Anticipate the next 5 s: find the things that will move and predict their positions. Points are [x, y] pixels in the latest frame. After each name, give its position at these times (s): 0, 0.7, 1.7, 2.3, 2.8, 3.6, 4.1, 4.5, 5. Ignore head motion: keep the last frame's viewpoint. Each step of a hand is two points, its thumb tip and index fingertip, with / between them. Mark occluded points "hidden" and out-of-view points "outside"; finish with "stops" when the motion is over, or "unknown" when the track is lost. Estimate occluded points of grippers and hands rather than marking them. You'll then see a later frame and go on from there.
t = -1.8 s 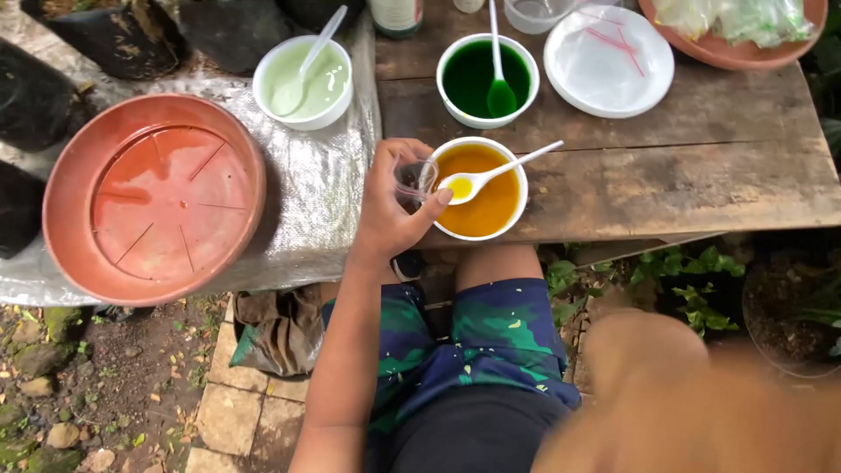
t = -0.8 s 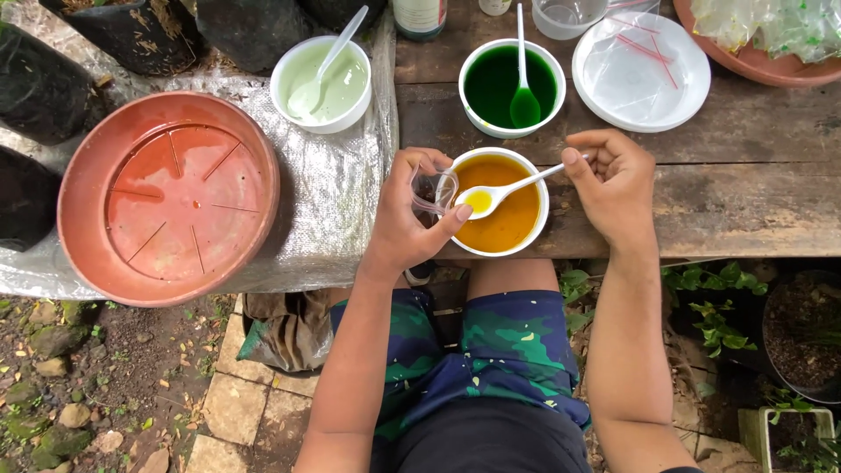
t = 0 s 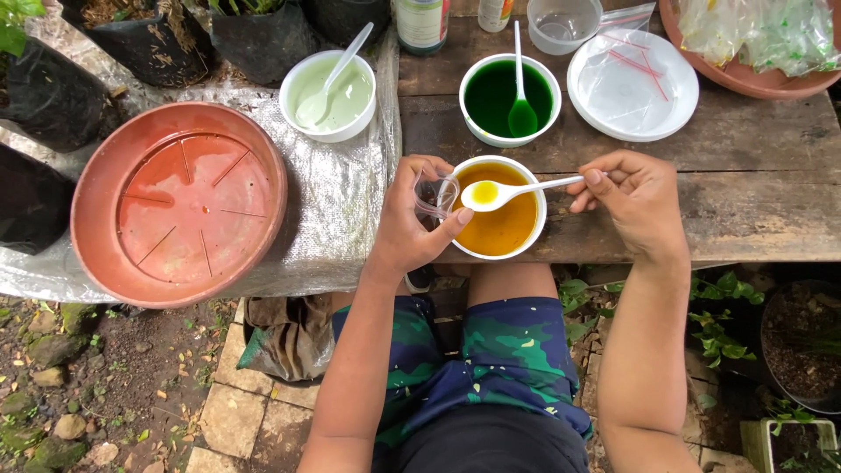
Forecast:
white plastic spoon: [520, 189] [512, 167] [495, 190] [529, 187] [525, 184] [527, 185] [524, 185] [523, 176] [501, 194]
right hand: [585, 167]/[580, 165] [590, 159]/[588, 154] [565, 193]/[559, 179] [599, 178]/[588, 175] [585, 184]/[577, 176] [588, 184]/[578, 176] [591, 186]/[581, 178] [598, 188]/[587, 178] [565, 211]/[559, 201]

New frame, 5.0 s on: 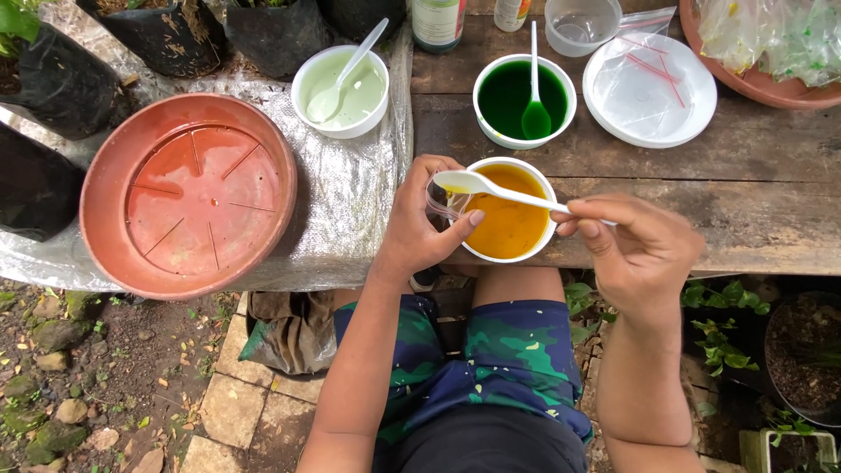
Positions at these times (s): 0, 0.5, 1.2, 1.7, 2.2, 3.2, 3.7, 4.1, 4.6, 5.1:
white plastic spoon: [515, 196] [554, 166] [537, 188] [536, 187] [536, 187] [536, 186] [539, 184] [548, 176] [515, 193] [554, 162]
right hand: [578, 215]/[572, 204] [629, 183]/[613, 175] [607, 183]/[590, 180] [602, 182]/[586, 179] [602, 183]/[585, 179] [605, 184]/[587, 179] [610, 188]/[592, 182] [626, 189]/[609, 178] [589, 217]/[577, 203] [636, 176]/[615, 170]

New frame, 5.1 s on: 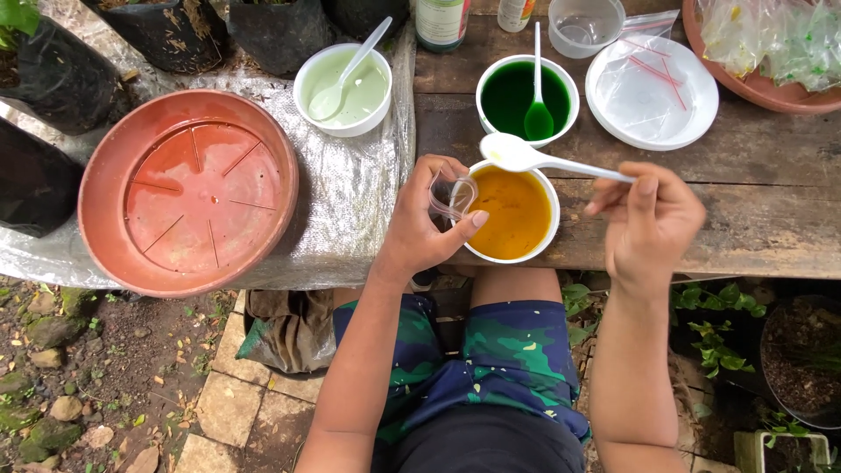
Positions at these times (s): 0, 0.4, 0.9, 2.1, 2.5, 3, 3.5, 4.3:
white plastic spoon: [559, 163] [537, 190] [534, 186] [533, 186] [532, 187] [532, 187] [540, 180] [522, 186]
right hand: [640, 178]/[619, 172] [615, 177]/[594, 180] [605, 177]/[584, 178] [603, 177]/[584, 175] [603, 177]/[583, 176] [603, 177]/[583, 175] [620, 176]/[599, 172] [597, 199]/[585, 183]

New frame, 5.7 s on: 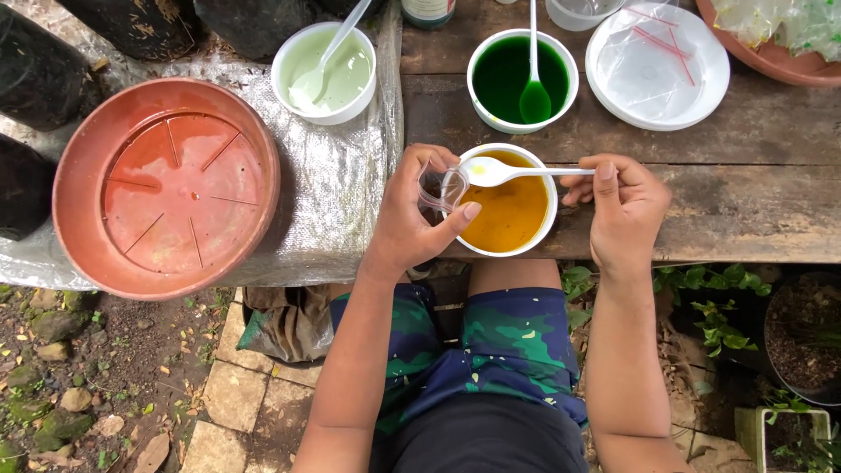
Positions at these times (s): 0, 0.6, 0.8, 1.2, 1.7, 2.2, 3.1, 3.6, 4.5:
white plastic spoon: [531, 171] [528, 174] [528, 173] [528, 174] [529, 174] [530, 173] [526, 165] [507, 180] [532, 173]
right hand: [608, 158]/[585, 160] [604, 160]/[581, 161] [603, 159]/[581, 161] [602, 160]/[580, 161] [602, 159]/[578, 161] [610, 161]/[585, 164] [617, 168]/[594, 159] [589, 194]/[574, 181] [612, 159]/[588, 162]

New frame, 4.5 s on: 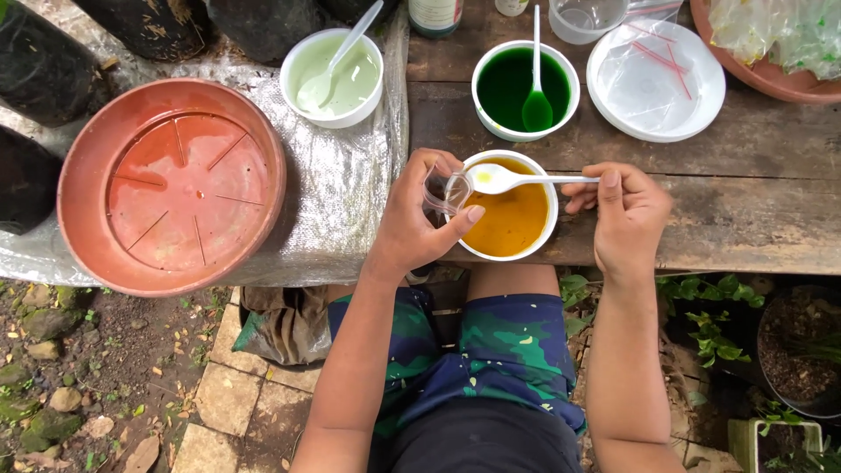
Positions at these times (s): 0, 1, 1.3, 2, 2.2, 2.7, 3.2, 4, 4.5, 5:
white plastic spoon: [535, 179] [534, 178] [533, 180] [535, 178] [536, 179] [549, 170] [514, 185] [551, 178] [535, 180] [534, 180]
right hand: [613, 167]/[590, 170] [610, 168]/[585, 169] [610, 168]/[584, 170] [612, 169]/[588, 170] [617, 169]/[592, 169] [640, 173]/[611, 172] [592, 201]/[574, 186] [639, 171]/[611, 171] [613, 172]/[590, 172] [611, 172]/[587, 173]

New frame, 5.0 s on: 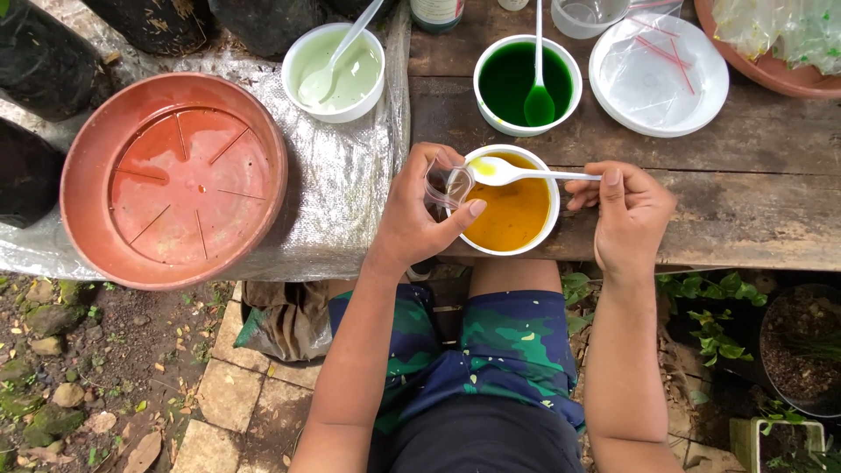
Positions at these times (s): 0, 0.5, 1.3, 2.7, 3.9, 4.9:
right hand: [613, 165]/[588, 166] [617, 167]/[591, 167] [630, 180]/[608, 169] [615, 166]/[590, 171] [616, 167]/[589, 168] [633, 175]/[604, 174]

